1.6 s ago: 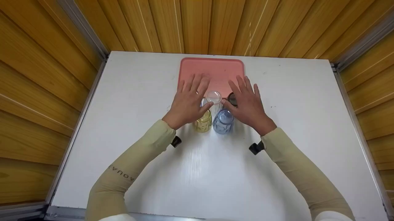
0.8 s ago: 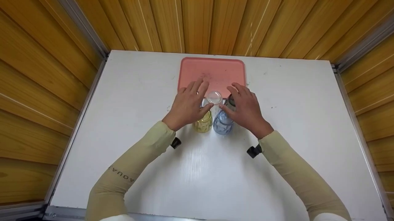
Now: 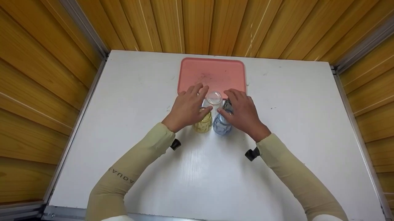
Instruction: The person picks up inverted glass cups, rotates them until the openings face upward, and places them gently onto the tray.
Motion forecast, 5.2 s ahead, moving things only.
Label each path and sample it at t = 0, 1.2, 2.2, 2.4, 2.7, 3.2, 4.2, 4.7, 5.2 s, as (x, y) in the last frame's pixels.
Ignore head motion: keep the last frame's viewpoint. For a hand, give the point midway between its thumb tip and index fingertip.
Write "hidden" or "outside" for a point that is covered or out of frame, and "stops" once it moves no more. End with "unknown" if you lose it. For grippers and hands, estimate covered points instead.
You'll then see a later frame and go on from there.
left hand: (213, 100) (213, 105) (213, 111) (213, 112) (213, 112) (213, 114) (214, 117) stops
right hand: (225, 103) (221, 108) (221, 112) (221, 112) (221, 113) (220, 115) (220, 117) stops

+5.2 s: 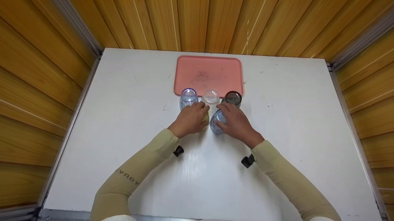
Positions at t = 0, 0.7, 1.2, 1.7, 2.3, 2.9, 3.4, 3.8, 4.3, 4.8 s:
right hand: (219, 116) (218, 117) (216, 118) (212, 120) (210, 121) (209, 122) (207, 123) stops

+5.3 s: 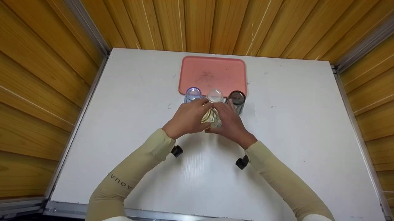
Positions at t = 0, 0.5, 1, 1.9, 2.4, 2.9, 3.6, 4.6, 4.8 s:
right hand: (210, 119) (211, 119) (212, 119) (214, 118) (214, 119) (217, 119) (217, 118) (219, 114) (220, 113)

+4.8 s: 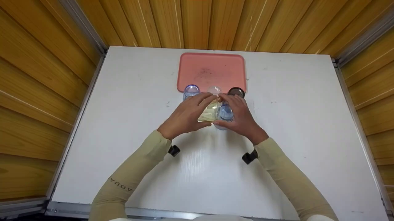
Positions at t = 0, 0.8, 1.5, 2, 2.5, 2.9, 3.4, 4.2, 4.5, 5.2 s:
yellow glass cup: (208, 111) (210, 109) (211, 107) stops
left hand: (218, 113) (221, 112) (220, 109) (219, 106) (222, 104) (222, 104) (222, 108) stops

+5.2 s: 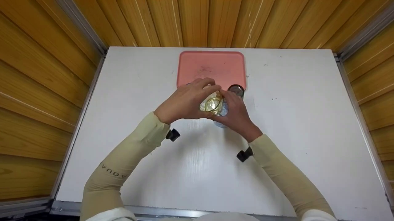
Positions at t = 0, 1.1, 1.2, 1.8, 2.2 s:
yellow glass cup: (211, 103) (200, 95) (198, 93) (196, 87) (194, 84)
left hand: (221, 106) (210, 97) (209, 95) (206, 90) (205, 87)
right hand: (216, 105) (220, 111) stops

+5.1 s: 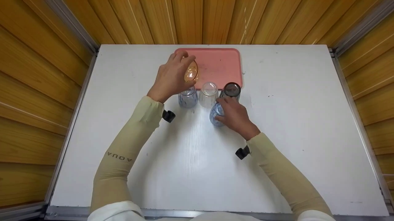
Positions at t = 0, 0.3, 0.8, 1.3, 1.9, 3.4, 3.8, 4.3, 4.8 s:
left hand: (199, 74) (199, 74) (199, 74) (199, 73) (199, 68) (195, 69) (193, 70) stops

